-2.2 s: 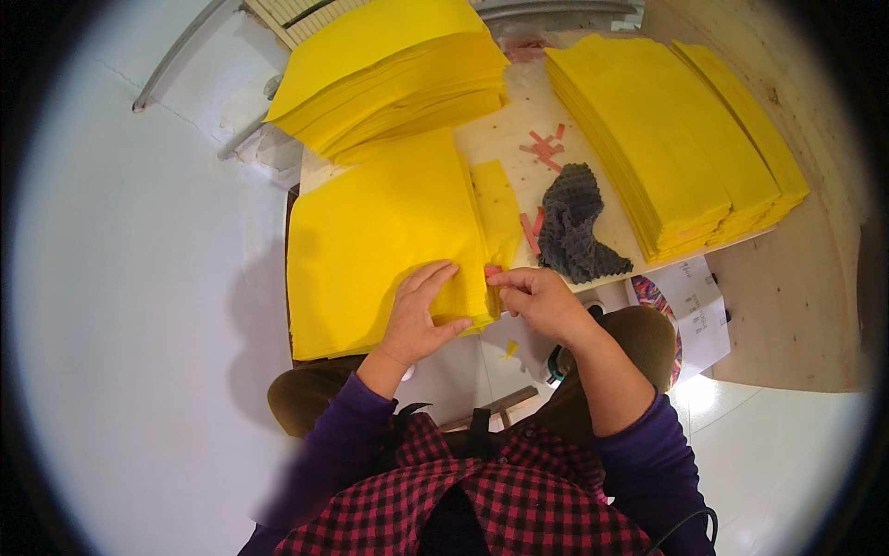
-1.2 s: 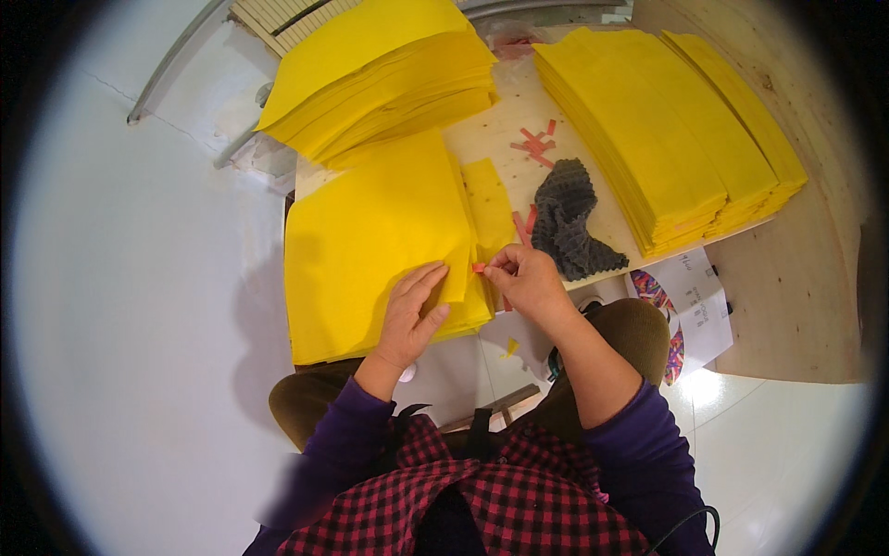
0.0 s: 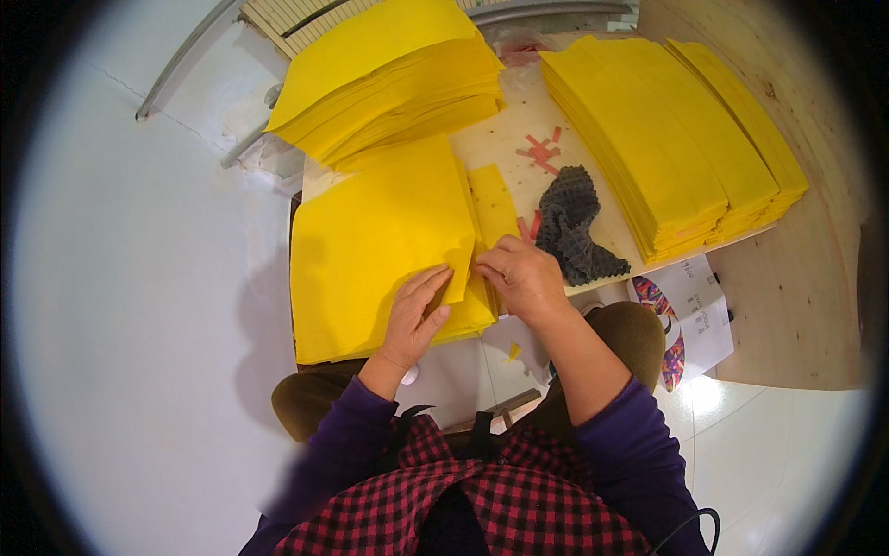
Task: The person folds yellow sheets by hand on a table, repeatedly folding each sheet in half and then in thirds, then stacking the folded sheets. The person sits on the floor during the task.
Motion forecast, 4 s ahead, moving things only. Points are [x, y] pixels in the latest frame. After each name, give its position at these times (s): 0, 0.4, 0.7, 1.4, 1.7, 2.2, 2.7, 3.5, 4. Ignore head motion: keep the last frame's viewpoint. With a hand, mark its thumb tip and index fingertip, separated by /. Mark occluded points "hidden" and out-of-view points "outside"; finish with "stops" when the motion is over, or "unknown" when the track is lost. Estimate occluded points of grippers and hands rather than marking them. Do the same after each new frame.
bundle of yellow sheets: [381, 247] [379, 249] [379, 249] [372, 253] [372, 255] [374, 254] [363, 250] [367, 251] [365, 239]
small red paper strip: [475, 266] [470, 264] [511, 230] [526, 230] stops
left hand: [451, 308]/[447, 273] [448, 303]/[445, 270] [440, 298]/[443, 269] [444, 297]/[447, 271] [450, 299]/[454, 269] [325, 345]/[327, 327] [311, 337]/[302, 319] [305, 315]/[307, 306] [297, 296]/[305, 291]
right hand: [483, 270]/[482, 261] [488, 259]/[488, 251] [528, 228]/[535, 231] [497, 266]/[483, 236] [469, 277]/[456, 267] [473, 263]/[474, 251] [478, 252]/[481, 246] [492, 237]/[493, 229] [488, 224]/[489, 213]

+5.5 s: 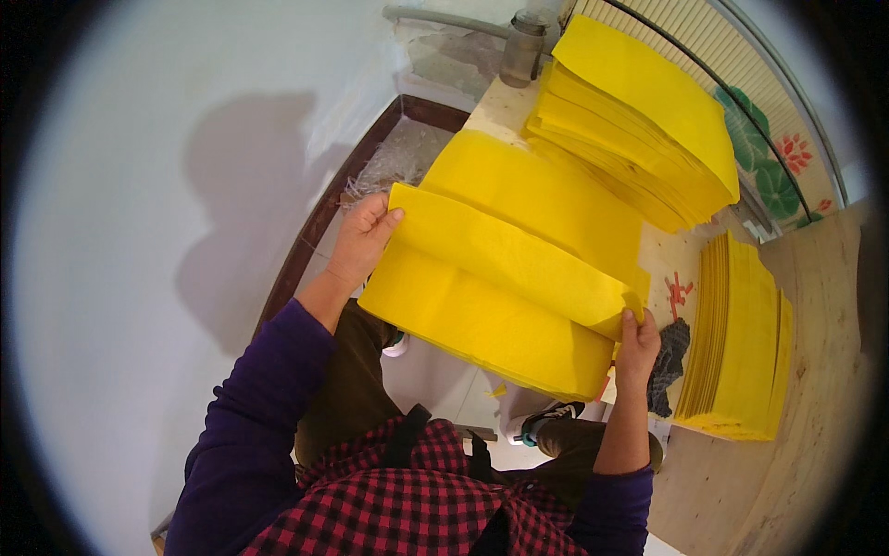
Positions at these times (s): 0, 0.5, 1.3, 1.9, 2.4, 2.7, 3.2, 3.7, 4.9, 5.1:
left hand: [401, 213]/[407, 212] [404, 222]/[399, 224] [403, 220]/[394, 220] [405, 219]/[397, 219] [407, 217]/[399, 216] [407, 218]/[400, 216] [406, 217]/[400, 215] [406, 219]/[398, 217] [420, 225]/[405, 188] [483, 246]/[478, 204]
right hand: [629, 309]/[625, 305] [615, 306]/[619, 312] [613, 308]/[624, 307] [442, 292]/[475, 243] [464, 286]/[508, 246] [477, 282]/[522, 244] [470, 287]/[516, 246] [548, 292]/[593, 268] [553, 291]/[597, 270] [518, 275]/[553, 244]

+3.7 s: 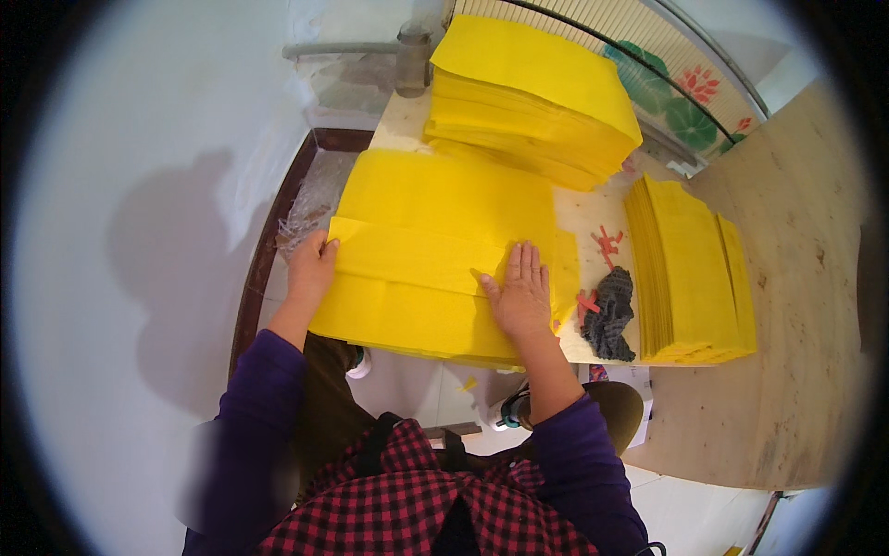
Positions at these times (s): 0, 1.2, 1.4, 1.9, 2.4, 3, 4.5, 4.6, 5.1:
bundle of yellow sheets: [444, 225] [442, 222] [442, 224] [442, 230] [439, 222] [446, 221] [443, 212] [446, 208] [431, 241]
left hand: [335, 243]/[328, 243] [348, 245]/[328, 215] [407, 250]/[394, 213] [396, 254]/[380, 218] [306, 246]/[293, 228] [329, 260]/[342, 259] [317, 222]/[318, 215] [316, 210]/[317, 204] [287, 261]/[295, 248]
right hand: [479, 276]/[517, 244] [483, 274]/[521, 244] [446, 268]/[472, 231] [461, 276]/[491, 241] [521, 280]/[543, 252] [546, 295]/[530, 289] [572, 251]/[562, 246] [578, 240]/[568, 234] [576, 305]/[565, 296]

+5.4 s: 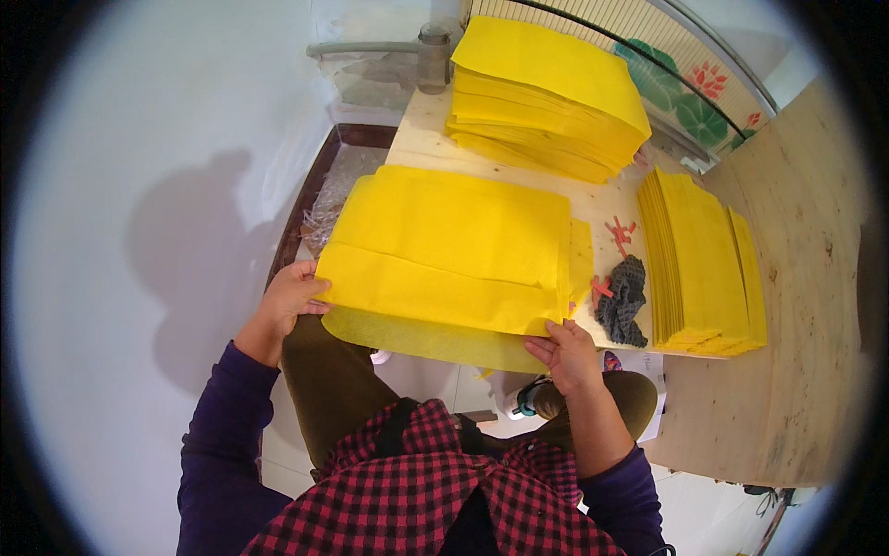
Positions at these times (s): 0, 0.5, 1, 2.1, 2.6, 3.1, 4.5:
bundle of yellow sheets: [447, 253] [448, 257] [446, 259] [446, 250] [445, 267] [444, 277] [449, 270]
left hand: [329, 278]/[334, 272] [339, 244]/[335, 250] [363, 204]/[368, 203] [350, 214]/[353, 201] [349, 234]/[346, 225] [318, 214]/[335, 202] [429, 247]/[442, 225]
right hand: [551, 321]/[543, 315] [562, 271]/[549, 274] [549, 237]/[547, 237] [554, 234]/[554, 222] [556, 258]/[551, 249] [553, 261]/[547, 251] [580, 270]/[584, 236]

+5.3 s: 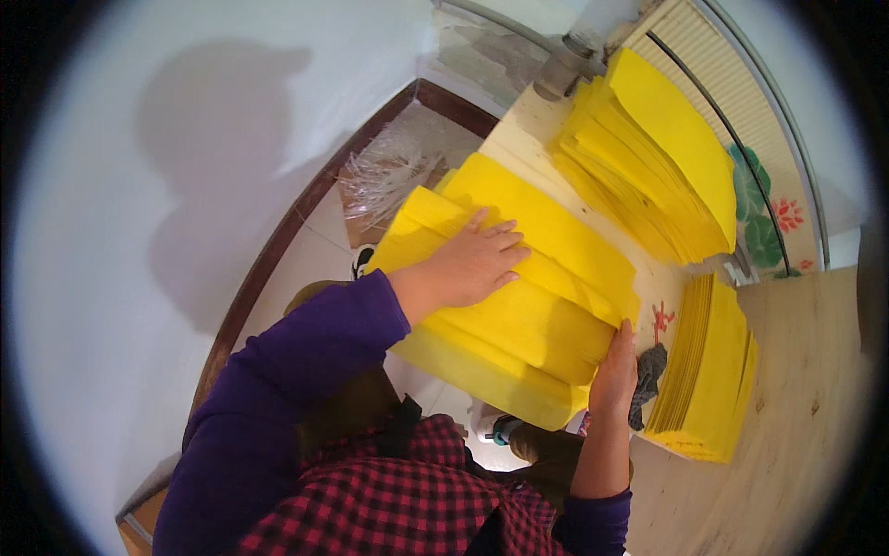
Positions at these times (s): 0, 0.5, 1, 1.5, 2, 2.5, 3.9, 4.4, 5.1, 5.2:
left hand: [509, 276]/[525, 251] [505, 276]/[516, 257] [499, 270]/[507, 255] [496, 273]/[511, 251] [453, 239]/[437, 194] [456, 174]/[444, 141] [440, 211]/[422, 173] [525, 260]/[520, 222] [393, 188]/[369, 169] [388, 179]/[364, 166]
right hand: [634, 333]/[623, 318] [609, 308]/[625, 284] [507, 262]/[546, 246] [507, 273]/[547, 256] [522, 288]/[563, 269] [522, 282]/[562, 264] [536, 289]/[571, 273] [513, 275]/[545, 248] [572, 297]/[584, 283] [571, 293]/[583, 280]

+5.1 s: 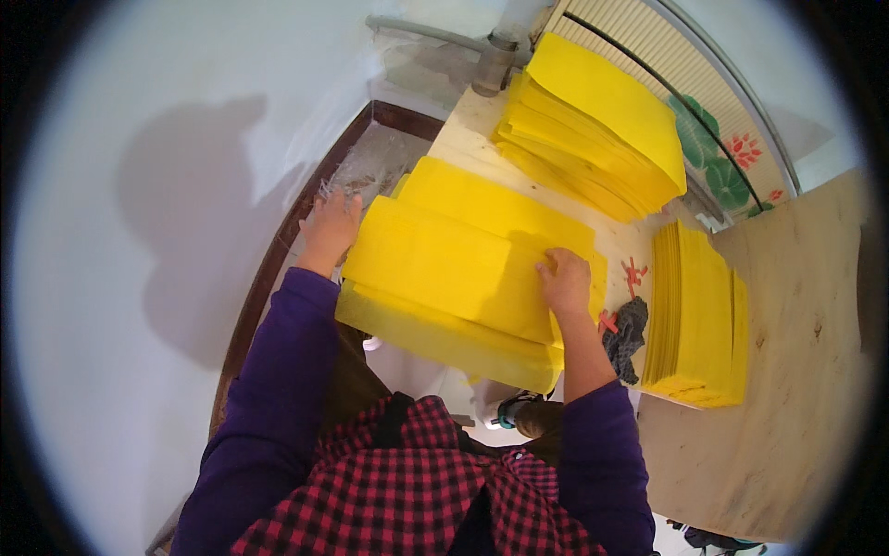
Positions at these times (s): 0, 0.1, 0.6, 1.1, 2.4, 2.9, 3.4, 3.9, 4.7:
bundle of yellow sheets: [461, 271] [463, 268] [471, 266] [490, 244] [651, 329] [721, 333] [730, 320] [682, 288] [483, 268]
left hand: [359, 200]/[337, 188] [353, 193]/[331, 186] [354, 184]/[333, 177] [345, 182]/[336, 174] [623, 269]/[630, 261] [726, 272]/[725, 270] [734, 260]/[734, 260] [642, 198]/[643, 185] [362, 234]/[349, 215]
right hand: [539, 268]/[549, 254] [537, 264]/[546, 251] [549, 253]/[558, 248] [576, 225]/[578, 214] [660, 411]/[662, 401] [710, 410]/[715, 403] [731, 384]/[738, 379] [707, 364]/[718, 350] [568, 279]/[569, 268]

